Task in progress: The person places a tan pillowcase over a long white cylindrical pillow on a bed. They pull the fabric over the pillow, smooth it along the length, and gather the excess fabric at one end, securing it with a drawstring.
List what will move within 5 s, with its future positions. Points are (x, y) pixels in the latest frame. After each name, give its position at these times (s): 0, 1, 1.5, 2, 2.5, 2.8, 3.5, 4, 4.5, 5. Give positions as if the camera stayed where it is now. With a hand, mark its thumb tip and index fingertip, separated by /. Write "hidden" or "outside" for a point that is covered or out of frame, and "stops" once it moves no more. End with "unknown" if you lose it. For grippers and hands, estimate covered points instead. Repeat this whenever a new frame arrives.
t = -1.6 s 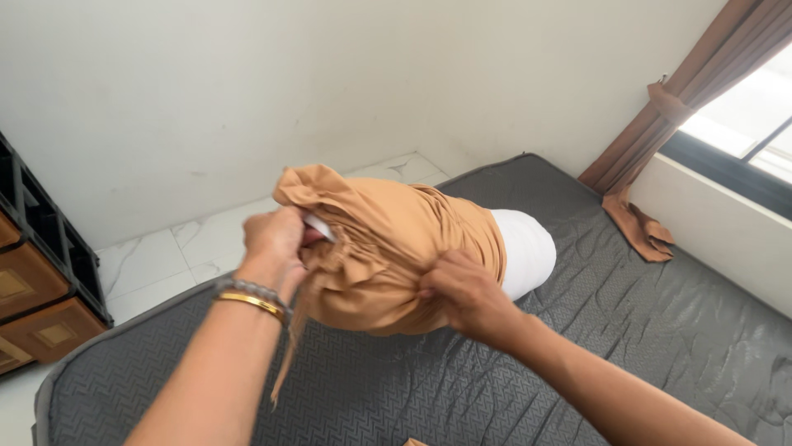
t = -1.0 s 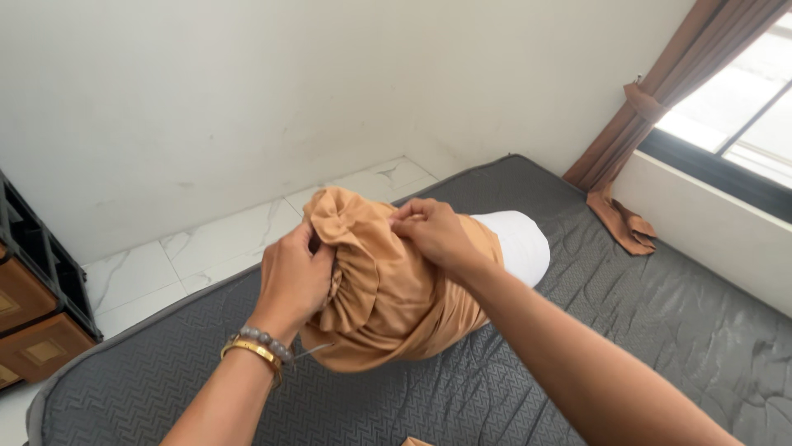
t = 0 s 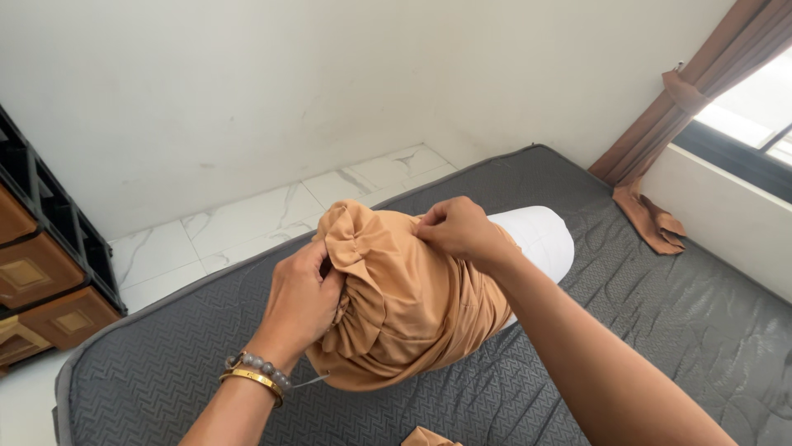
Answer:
tan drawstring pillowcase: (402, 295) (417, 297) (422, 258) (416, 220) (414, 226) (432, 214) (372, 235) (375, 246) (390, 238) (385, 247)
long white cylindrical pillow: (538, 245) (541, 239) (553, 239) (549, 247) (538, 243) (550, 243) (506, 210) (506, 214) (517, 224) (516, 225)
left hand: (342, 260)/(345, 251) (357, 268)/(358, 283) (361, 204)/(370, 227) (348, 165)/(353, 186) (332, 168)/(341, 178) (342, 170)/(351, 166) (289, 254)/(299, 234) (290, 246)/(296, 232) (350, 201)/(312, 213) (336, 234)/(313, 222)
right hand: (414, 230)/(424, 236) (420, 207)/(437, 210) (459, 186)/(462, 180) (421, 256)/(413, 259) (429, 296)/(437, 268) (405, 284)/(465, 231) (409, 239)/(426, 240) (443, 212)/(432, 226) (440, 235)/(431, 244) (437, 245)/(429, 260)

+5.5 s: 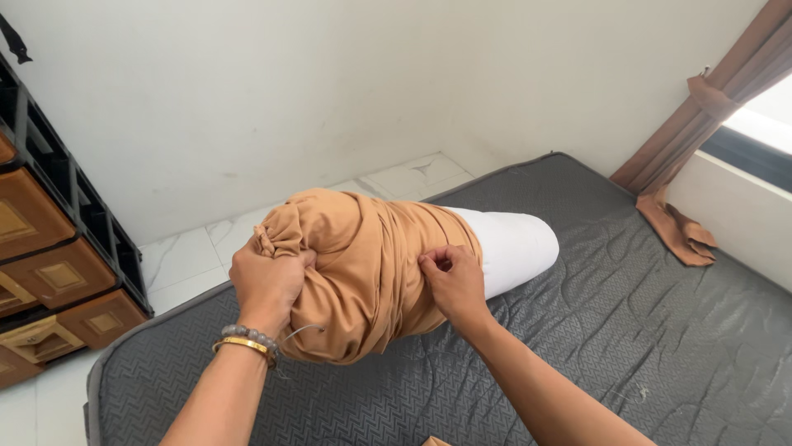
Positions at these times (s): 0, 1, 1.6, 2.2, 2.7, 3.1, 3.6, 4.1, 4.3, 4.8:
tan drawstring pillowcase: (365, 270) (392, 269) (381, 261) (329, 277) (310, 269) (304, 288) (291, 291) (295, 305) (292, 303) (306, 286)
long white cylindrical pillow: (514, 250) (531, 243) (537, 248) (488, 244) (505, 250) (484, 247) (461, 244) (467, 243) (475, 246) (481, 248)
left hand: (312, 252)/(293, 241) (351, 249)/(321, 220) (323, 234)/(309, 213) (230, 246)/(215, 237) (195, 240)/(182, 226) (173, 263)/(162, 251) (186, 270)/(179, 267) (192, 289)/(178, 284) (194, 284)/(179, 283) (214, 257)/(197, 253)
right hand: (422, 255)/(426, 262) (469, 225)/(465, 233) (460, 209)/(477, 240) (459, 265)/(448, 273) (455, 223)/(461, 239) (453, 249)/(465, 264) (354, 255)/(378, 247) (381, 240)/(388, 252) (406, 230)/(408, 235) (382, 223)/(416, 240)

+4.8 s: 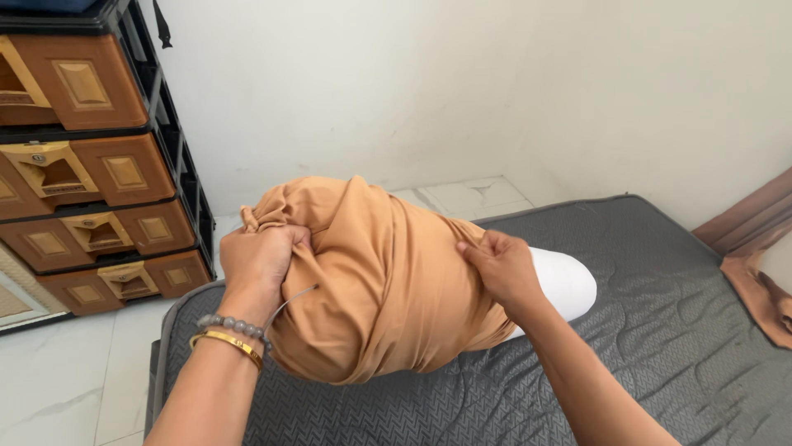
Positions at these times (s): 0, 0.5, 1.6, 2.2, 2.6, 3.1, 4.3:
tan drawstring pillowcase: (377, 282) (387, 291) (415, 311) (414, 304) (413, 306) (425, 311) (421, 339)
long white cylindrical pillow: (561, 282) (567, 286) (573, 303) (576, 307) (571, 308) (586, 309) (595, 318)
left hand: (305, 239)/(291, 232) (308, 257)/(295, 241) (381, 261)/(389, 233) (372, 256)/(380, 242) (372, 260)/(378, 252) (360, 290)/(382, 272) (385, 296)/(374, 273)
right hand: (458, 237)/(489, 260) (497, 263)/(518, 285) (477, 277)/(485, 288) (489, 261)/(489, 274) (466, 250)/(472, 275) (516, 266)/(532, 282) (515, 278)/(517, 297)

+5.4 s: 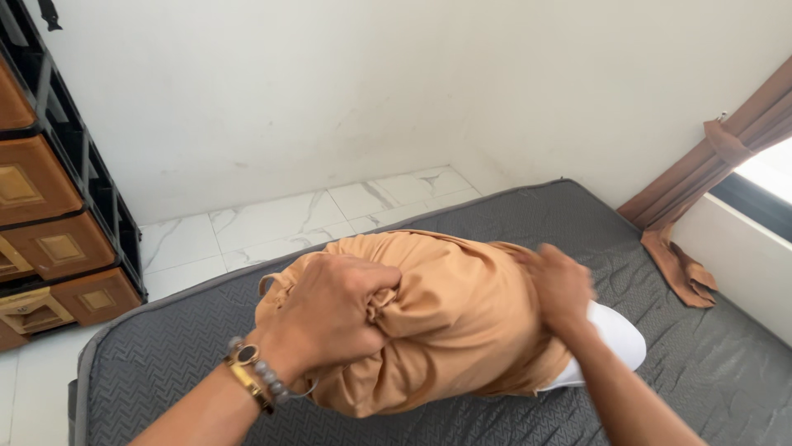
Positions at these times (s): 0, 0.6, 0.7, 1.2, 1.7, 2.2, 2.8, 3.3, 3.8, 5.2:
tan drawstring pillowcase: (433, 322) (418, 322) (416, 322) (393, 316) (398, 348) (408, 347) (415, 348) (412, 351) (425, 356) (374, 335)
long white cylindrical pillow: (609, 343) (611, 358) (607, 360) (591, 356) (584, 361) (593, 370) (600, 377) (604, 380) (619, 388) (589, 385)
left hand: (367, 313)/(363, 313) (352, 310)/(377, 296) (354, 314)/(378, 298) (350, 308)/(343, 270) (364, 305)/(348, 299) (362, 308)/(368, 292) (361, 316)/(360, 302) (363, 321)/(363, 303) (370, 318)/(376, 302) (300, 275)/(307, 260)
right hand: (527, 253)/(543, 269) (471, 268)/(462, 261) (450, 273)/(439, 259) (452, 247)/(455, 251) (440, 292)/(444, 290) (454, 299)/(458, 304) (475, 297)/(472, 303) (494, 303)/(495, 312) (523, 313)/(528, 320) (490, 307)/(498, 324)

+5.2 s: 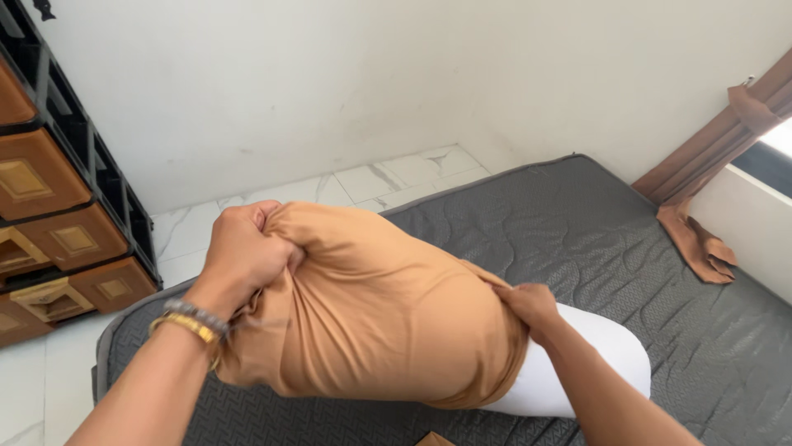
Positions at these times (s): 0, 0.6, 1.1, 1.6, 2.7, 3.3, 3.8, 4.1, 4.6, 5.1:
tan drawstring pillowcase: (371, 316) (362, 318) (349, 308) (265, 339) (286, 341) (297, 342) (304, 336) (308, 334) (300, 340) (322, 352)
long white cylindrical pillow: (588, 359) (587, 358) (548, 352) (531, 368) (531, 368) (544, 363) (555, 389) (562, 409) (557, 370) (550, 375)
left hand: (292, 256)/(299, 241) (270, 242)/(274, 230) (269, 234)/(263, 223) (382, 369)/(373, 280) (333, 302)/(320, 285) (341, 330)/(322, 309) (342, 325)/(321, 303) (346, 314)/(328, 289) (342, 296)/(325, 280) (367, 266)/(353, 249)
right hand: (489, 286)/(499, 303) (503, 318)/(511, 344) (460, 368)/(458, 369) (428, 294)/(421, 300) (397, 343)/(431, 361) (403, 285)/(393, 287) (470, 296)/(456, 299) (432, 370)/(421, 365) (430, 399)/(426, 395) (457, 333)/(438, 332)

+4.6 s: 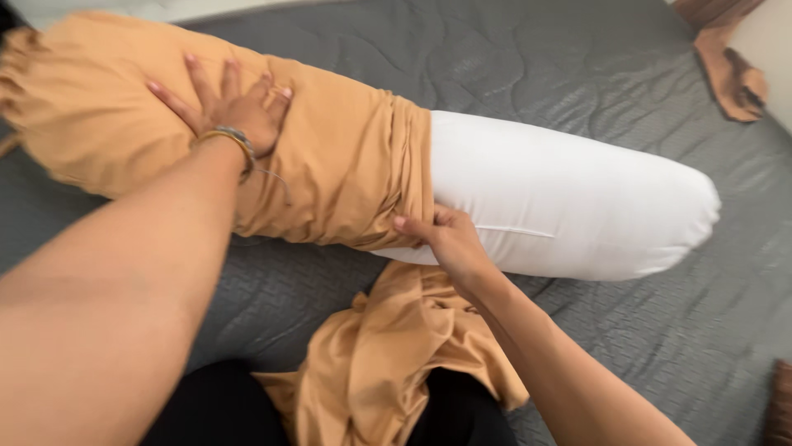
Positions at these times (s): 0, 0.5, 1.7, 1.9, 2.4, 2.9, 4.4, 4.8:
tan drawstring pillowcase: (223, 136) (244, 140) (243, 259) (228, 255) (251, 238) (212, 214) (246, 159) (232, 160)
long white cylindrical pillow: (557, 198) (551, 189) (572, 209) (546, 203) (568, 177) (585, 281) (586, 224) (575, 225)
left hand: (287, 93)/(267, 76) (305, 9)/outside (317, 171)/(312, 173) (313, 162)/(309, 169) (302, 107)/(294, 119) (255, 148)/(253, 135) (299, 107)/(292, 92) (314, 117)/(304, 96)
right hand: (392, 221)/(390, 220) (434, 132)/(409, 136) (455, 187)/(467, 207) (419, 251)/(420, 275) (494, 177)/(478, 187) (459, 150)/(445, 153) (463, 166)/(456, 166) (412, 199)/(406, 194)

